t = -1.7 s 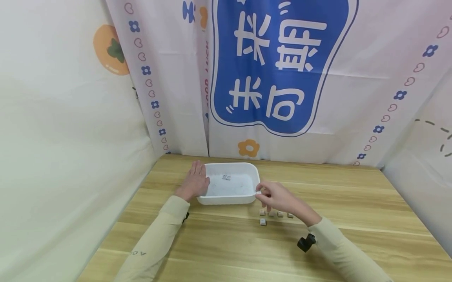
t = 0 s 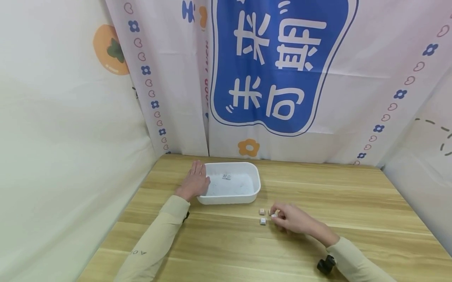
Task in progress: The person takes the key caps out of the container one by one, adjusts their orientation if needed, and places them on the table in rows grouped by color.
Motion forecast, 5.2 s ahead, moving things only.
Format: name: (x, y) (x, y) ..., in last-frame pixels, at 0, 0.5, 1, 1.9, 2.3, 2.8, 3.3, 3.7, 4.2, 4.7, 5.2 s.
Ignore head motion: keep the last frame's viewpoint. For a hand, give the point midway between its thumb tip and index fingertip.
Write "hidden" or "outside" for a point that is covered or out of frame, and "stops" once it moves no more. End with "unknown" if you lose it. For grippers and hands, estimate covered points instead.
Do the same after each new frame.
right hand: (264, 217) (264, 223) (263, 221) (263, 211) (257, 200) (244, 187) (233, 180) (230, 178) (227, 177) (223, 176) (222, 176)

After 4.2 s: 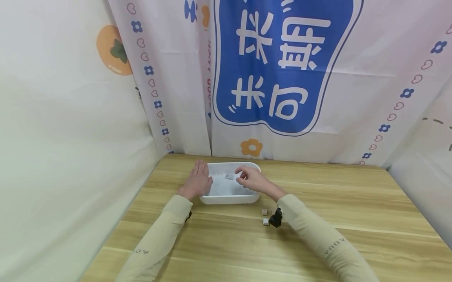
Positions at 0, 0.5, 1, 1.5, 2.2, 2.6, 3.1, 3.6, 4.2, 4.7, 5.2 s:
white key cap: (232, 178) (232, 178) (232, 178) (232, 178) (231, 177) (231, 177) (232, 175) (233, 173) (236, 171) (244, 170) (254, 175)
right hand: (229, 177) (225, 176) (225, 176) (224, 176) (224, 177) (224, 178) (225, 176) (225, 174) (228, 170) (234, 170) (244, 176)

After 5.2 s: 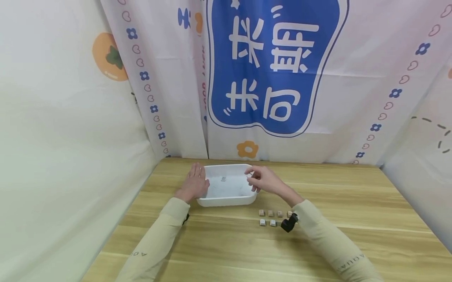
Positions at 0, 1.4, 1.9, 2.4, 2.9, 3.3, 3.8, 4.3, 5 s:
white key cap: (249, 175) (274, 203) (279, 212) (282, 218) (282, 220) (282, 221) stops
right hand: (239, 177) (265, 205) (270, 214) (272, 220) (272, 222) (272, 223) (272, 224) (271, 211) (248, 192)

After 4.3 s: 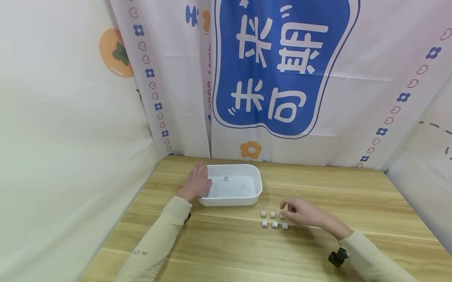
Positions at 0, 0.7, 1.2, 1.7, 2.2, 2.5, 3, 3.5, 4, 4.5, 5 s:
right hand: (274, 212) (252, 193) (238, 184) (229, 179) (225, 177) (222, 177) (218, 179) stops

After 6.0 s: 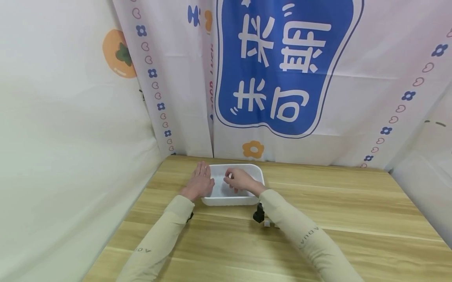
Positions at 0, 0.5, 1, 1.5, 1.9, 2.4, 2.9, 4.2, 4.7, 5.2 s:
white key cap: (230, 175) (232, 174) (234, 175) (237, 177) (240, 179) (248, 182) (253, 183) (278, 193) (290, 201) (292, 205)
right hand: (218, 179) (219, 178) (223, 179) (227, 179) (231, 182) (239, 184) (243, 186) (269, 195) (280, 202) (284, 207)

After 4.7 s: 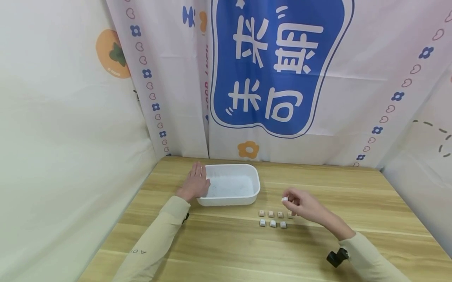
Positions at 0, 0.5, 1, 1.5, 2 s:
white key cap: (285, 200) (287, 204) (289, 211) (291, 216) (292, 222)
right hand: (275, 201) (279, 206) (283, 213) (284, 217) (285, 222)

